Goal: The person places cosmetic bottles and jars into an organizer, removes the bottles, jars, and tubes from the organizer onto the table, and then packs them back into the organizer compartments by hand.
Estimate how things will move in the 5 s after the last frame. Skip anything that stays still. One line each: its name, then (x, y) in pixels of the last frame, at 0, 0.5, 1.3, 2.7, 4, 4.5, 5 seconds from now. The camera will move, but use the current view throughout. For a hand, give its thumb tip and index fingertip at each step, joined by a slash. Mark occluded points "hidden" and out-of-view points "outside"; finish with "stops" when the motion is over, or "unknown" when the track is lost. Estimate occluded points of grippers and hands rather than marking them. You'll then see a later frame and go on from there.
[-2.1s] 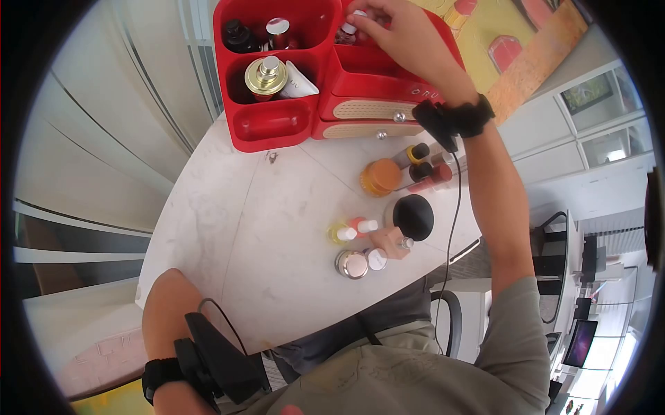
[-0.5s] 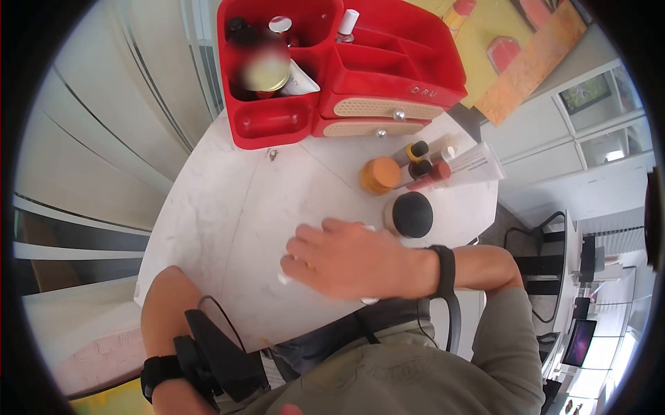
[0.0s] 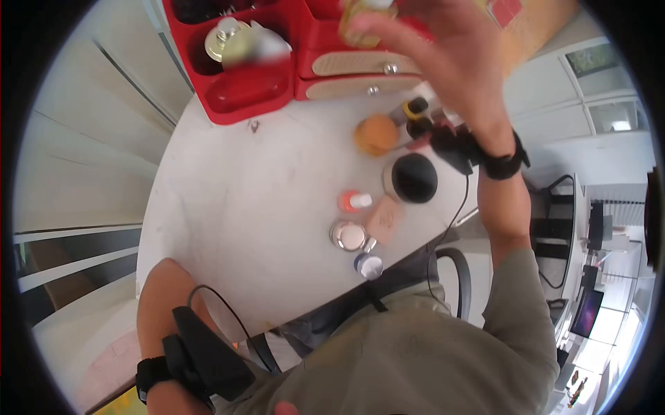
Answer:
yellow nail polish with white cap: (366, 21) (358, 0) outside stops
coral nail polish with white cap: (353, 201) (353, 201) (353, 201) outside stops
square peach foundation bottle: (383, 222) (383, 222) (383, 222) (383, 222) outside outside outside

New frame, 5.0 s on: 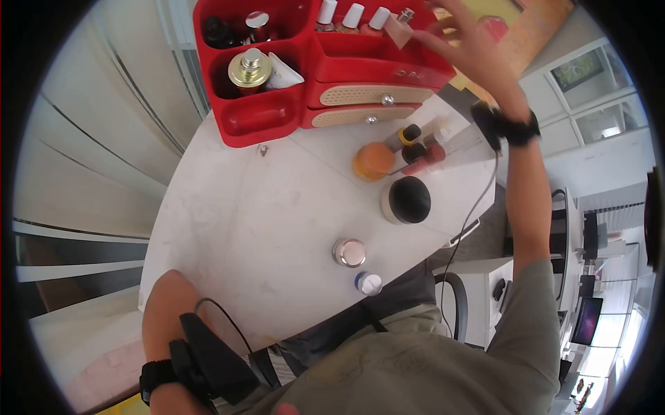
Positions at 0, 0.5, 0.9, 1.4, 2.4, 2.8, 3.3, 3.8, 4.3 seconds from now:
wide frosted jar with black lid: (406, 200) (400, 204) (417, 203) (425, 130) (426, 41) (420, 40) (423, 44) (426, 47) (429, 50)
right hand: (421, 41)/(421, 10) (407, 232)/(393, 202) (430, 225)/(400, 193) unknown

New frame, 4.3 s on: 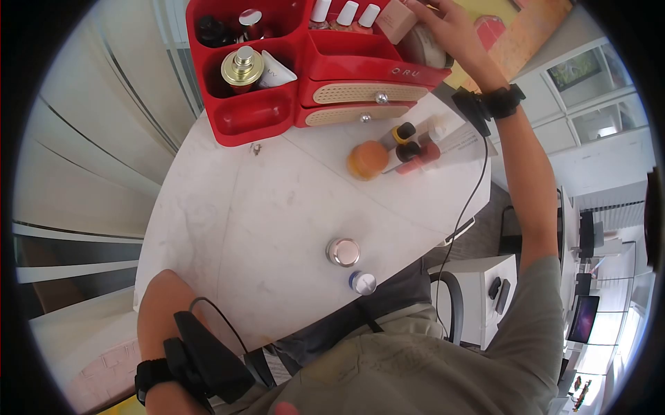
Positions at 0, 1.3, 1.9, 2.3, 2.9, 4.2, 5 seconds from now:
left hand: outside outside outside outside outside (308, 401)/(280, 405) (312, 413)/(281, 412)
right hand: (408, 3)/(405, 4) (414, 46)/(403, 25) (426, 26)/(406, 16) (424, 27)/(414, 16) (415, 55)/(414, 26) (414, 54)/(408, 29) (405, 56)/(407, 31)

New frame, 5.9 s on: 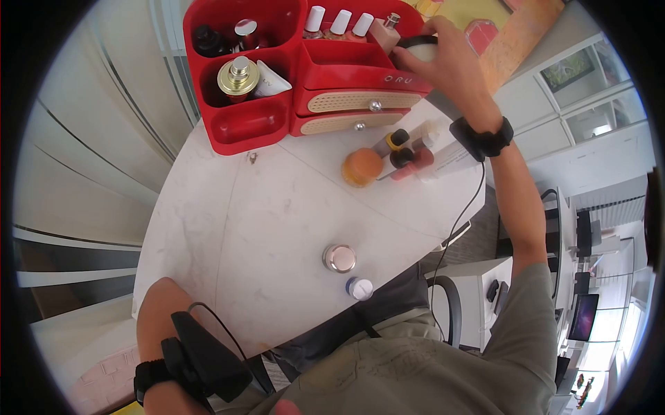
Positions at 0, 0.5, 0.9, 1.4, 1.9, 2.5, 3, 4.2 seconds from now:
small jar with shiny silver lid: (339, 258) (339, 258) (339, 258) (345, 250) (384, 167) (341, 30) (333, 44) (327, 53)
small blue jar with silver lid: (359, 288) (359, 288) (359, 288) (387, 232) (413, 174) (370, 31) (361, 39) (352, 59)
left hand: outside outside/(292, 412) outside outside outside outside outside outside
right hand: (401, 50)/(424, 32) (420, 62)/(428, 51) (428, 229)/(424, 195) (351, 269)/(333, 250) (380, 193)/(379, 147) (332, 42)/(328, 12) (335, 55)/(331, 35) (369, 69)/(367, 53)

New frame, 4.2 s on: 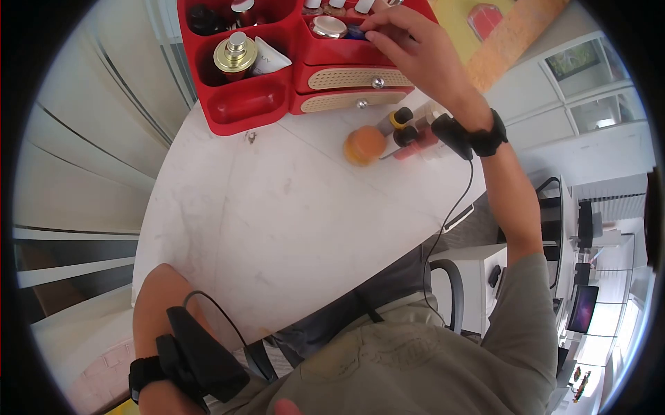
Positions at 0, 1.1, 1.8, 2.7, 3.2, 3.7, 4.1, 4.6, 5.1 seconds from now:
orange jar: (365, 146) outside outside stops
gray bottle with yellow collar and black cap: (396, 120) (396, 120) (396, 120) (382, 124) (419, 66) outside outside outside outside
pale bottle with black cap: (399, 140) (399, 140) (399, 140) (387, 148) (446, 72) outside outside outside outside
slim pink bottle: (418, 144) (418, 144) (418, 144) (410, 172) (468, 121) outside outside outside outside
left hand: outside outside/(272, 411) outside (299, 414)/(276, 406) outside outside outside outside outside
right hand: (374, 44)/(372, 28) outside (392, 54)/(402, 31) (378, 128)/(384, 123) (431, 52)/(429, 42) outside outside outside outside

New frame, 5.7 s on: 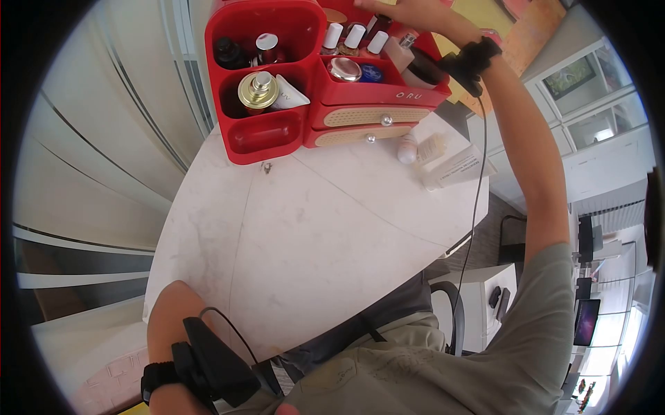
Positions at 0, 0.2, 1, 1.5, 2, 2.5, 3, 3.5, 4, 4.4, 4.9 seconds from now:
slim pink bottle: hidden hidden hidden hidden hidden hidden (386, 24) (386, 21) (387, 27) (396, 8) (394, 21)
right hand: outside (341, 17)/(344, 6) (357, 8)/outside (385, 35)/(403, 41) (382, 35)/(395, 39) (377, 36)/(389, 36) (382, 35)/(387, 30) (376, 37)/(393, 38) (378, 34)/(382, 33) outside (401, 27)/(411, 26)

